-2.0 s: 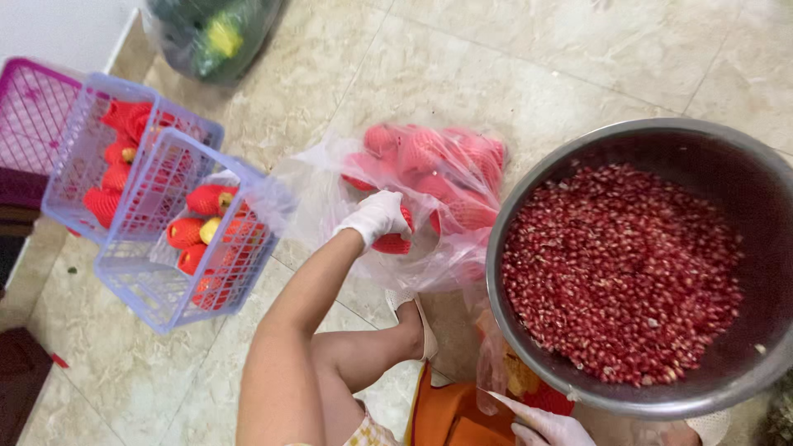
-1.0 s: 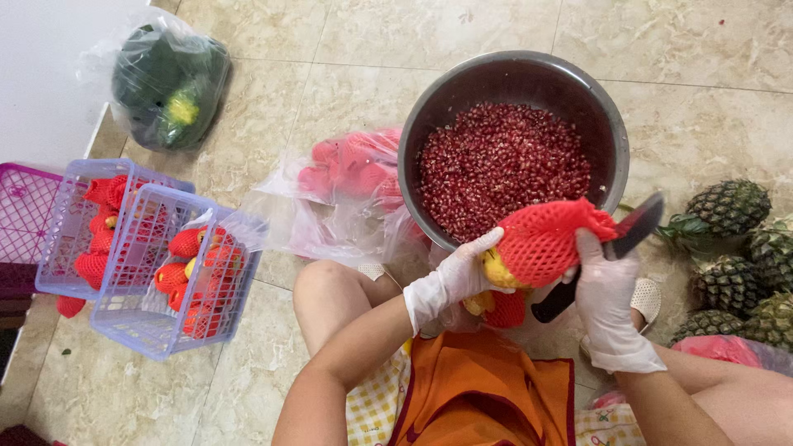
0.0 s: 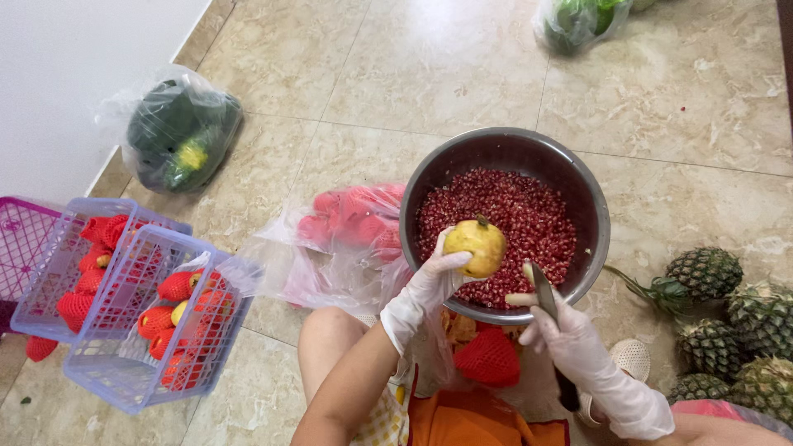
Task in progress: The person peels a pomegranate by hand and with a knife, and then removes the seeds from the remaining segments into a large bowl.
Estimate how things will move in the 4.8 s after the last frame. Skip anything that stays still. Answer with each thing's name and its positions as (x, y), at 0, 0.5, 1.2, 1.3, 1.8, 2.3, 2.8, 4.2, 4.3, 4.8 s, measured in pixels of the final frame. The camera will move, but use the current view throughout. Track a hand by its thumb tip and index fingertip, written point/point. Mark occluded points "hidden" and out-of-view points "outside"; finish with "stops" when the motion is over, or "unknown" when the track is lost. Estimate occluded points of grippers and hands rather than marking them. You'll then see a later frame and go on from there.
yellow pomegranate: (475, 248) (492, 260) (489, 269) (486, 270) (488, 258) (488, 264) (494, 260) (496, 265) (500, 262) (492, 263)
left hand: (464, 254)/(467, 225) (506, 290)/(486, 232) (492, 279)/(489, 242) (484, 271)/(491, 247) (493, 261)/(482, 233) (481, 253)/(503, 258) (502, 270)/(493, 233) (478, 230)/(515, 253) (477, 231)/(508, 248) (492, 240)/(500, 239)
right hand: (533, 313)/(527, 275) (520, 293)/(523, 269) (526, 305)/(521, 271) (530, 306)/(518, 272) (532, 293)/(519, 266) (527, 306)/(524, 264) (524, 303)/(527, 273) (525, 280)/(525, 253) (530, 274)/(522, 253) (527, 279)/(520, 265)

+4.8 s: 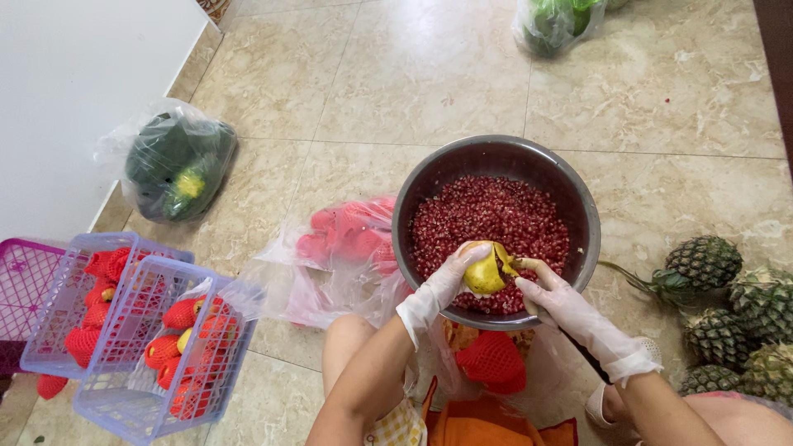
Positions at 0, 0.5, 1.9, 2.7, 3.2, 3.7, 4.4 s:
yellow pomegranate: (483, 268) (478, 254) (463, 232) stops
black-handled knife: (559, 325) (556, 309) (539, 325) (540, 328) (551, 327) (549, 321) (561, 318)
yellow pomegranate cap piece: hidden (534, 235) (492, 252) (494, 263) (490, 263) (494, 264) (492, 288)
left hand: (480, 246)/(490, 244) (493, 249)/(474, 229) (502, 265)/(495, 246) (504, 276)/(505, 268) (498, 274)/(498, 265) (500, 274)/(497, 254) (498, 296)/(494, 274)
right hand: (518, 281)/(511, 268) (549, 248)/(539, 269) (529, 266)/(514, 292) (515, 276)/(507, 254) (529, 271)/(515, 280) (530, 266)/(518, 278) (536, 271)/(534, 270)

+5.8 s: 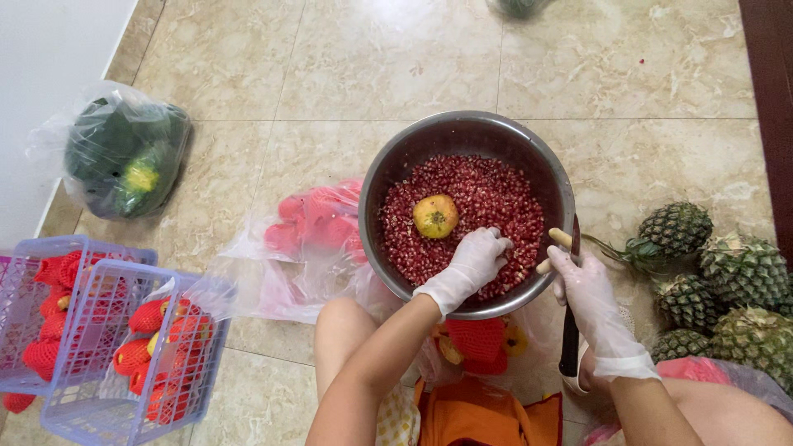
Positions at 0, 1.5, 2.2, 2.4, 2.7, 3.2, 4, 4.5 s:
black-handled knife: (572, 300) (556, 298) (524, 276) (528, 277) (515, 276) (530, 325) (531, 326) (515, 361)
left hand: (502, 259)/(510, 249) (511, 247)/(516, 244) (495, 260)/(498, 265) (485, 255)/(494, 262) (487, 266)/(499, 259) (474, 256)/(476, 250) (473, 257)/(476, 247) (461, 236)/(436, 187)
right hand: (553, 251)/(551, 235) (524, 256)/(524, 242) (502, 263)/(510, 261) (501, 264)/(504, 260) (488, 268)/(504, 260) (491, 282)/(483, 256) (508, 271)/(486, 253) (467, 355)/(455, 328)

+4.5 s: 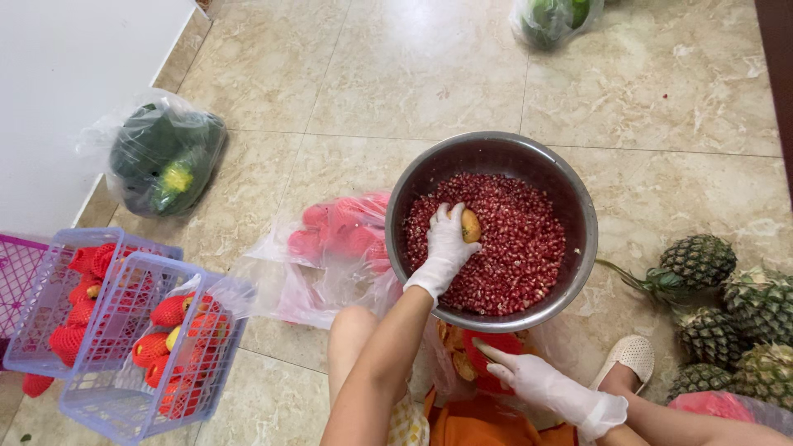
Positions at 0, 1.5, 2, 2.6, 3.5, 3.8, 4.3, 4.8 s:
yellow pomegranate: (463, 227) (482, 260) (483, 245) (483, 257) (485, 247) (487, 255) (483, 244) (482, 246)
black-handled knife: (533, 378) (545, 331) (540, 342) (540, 323) (543, 337) (544, 327) (538, 338) (537, 345)
left hand: (482, 250)/(460, 201) (468, 229)/(499, 249) (488, 239)/(473, 220) (469, 231)/(491, 241) (488, 242)/(480, 224) (476, 234)/(494, 236) (474, 242)/(474, 221) (466, 231)/(470, 222)
right hand: (484, 369)/(472, 341) (511, 299)/(510, 259) (506, 292)/(509, 260) (513, 301)/(514, 264) (507, 293)/(514, 262) (510, 296)/(510, 264) (511, 292)/(507, 259) (506, 294)/(498, 264)

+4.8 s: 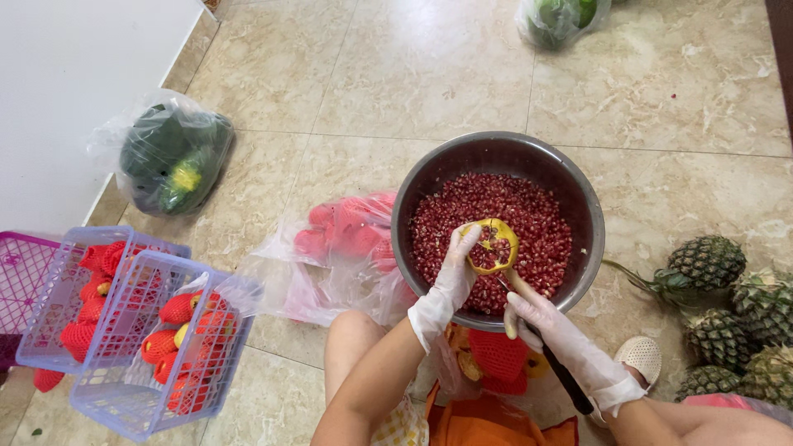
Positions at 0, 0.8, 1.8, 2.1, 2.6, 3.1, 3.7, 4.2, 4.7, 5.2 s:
yellow pomegranate: (489, 247) (489, 249) (514, 247) (501, 256) (501, 244) (491, 240) (485, 245) (484, 239) (497, 240) (494, 237)
black-handled knife: (545, 347) (545, 332) (539, 310) (542, 318) (534, 309) (519, 271) (552, 247) (541, 256) (506, 280) (538, 277)
left hand: (474, 231)/(478, 223) (482, 238)/(483, 230) (520, 262)/(491, 224) (495, 225)/(499, 233) (464, 220)/(491, 229) (483, 225)/(498, 227) (483, 245)/(473, 240) (460, 232)/(484, 226) (480, 239)/(507, 234) (481, 233)/(502, 229)
right hand: (514, 295)/(506, 265) (510, 295)/(520, 251) (545, 226)/(519, 256) (518, 239)/(510, 245) (505, 257)/(512, 264) (505, 278)/(511, 222) (553, 262)/(548, 235) (540, 286)/(563, 245) (522, 299)/(516, 293) (520, 302)/(514, 299)

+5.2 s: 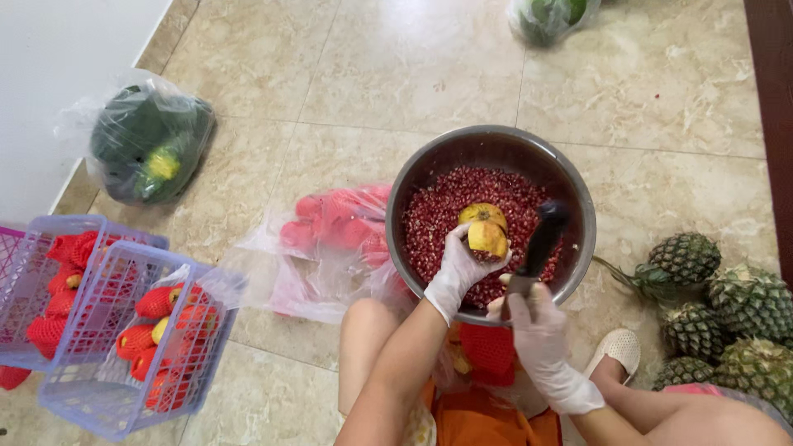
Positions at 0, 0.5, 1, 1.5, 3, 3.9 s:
black-handled knife: (527, 270) (511, 249) (492, 285) (503, 274) (527, 268) (510, 273)
left hand: (470, 227)/(491, 224) (463, 230)/(486, 224) (465, 229)/(486, 222) (468, 227)/(489, 223) (477, 247)/(488, 237) (467, 225)/(490, 224)
right hand: (509, 295)/(503, 291) (510, 298)/(505, 288) (506, 307)/(499, 302) (514, 298)/(503, 302) (515, 309)/(503, 310) (529, 298)/(515, 299)

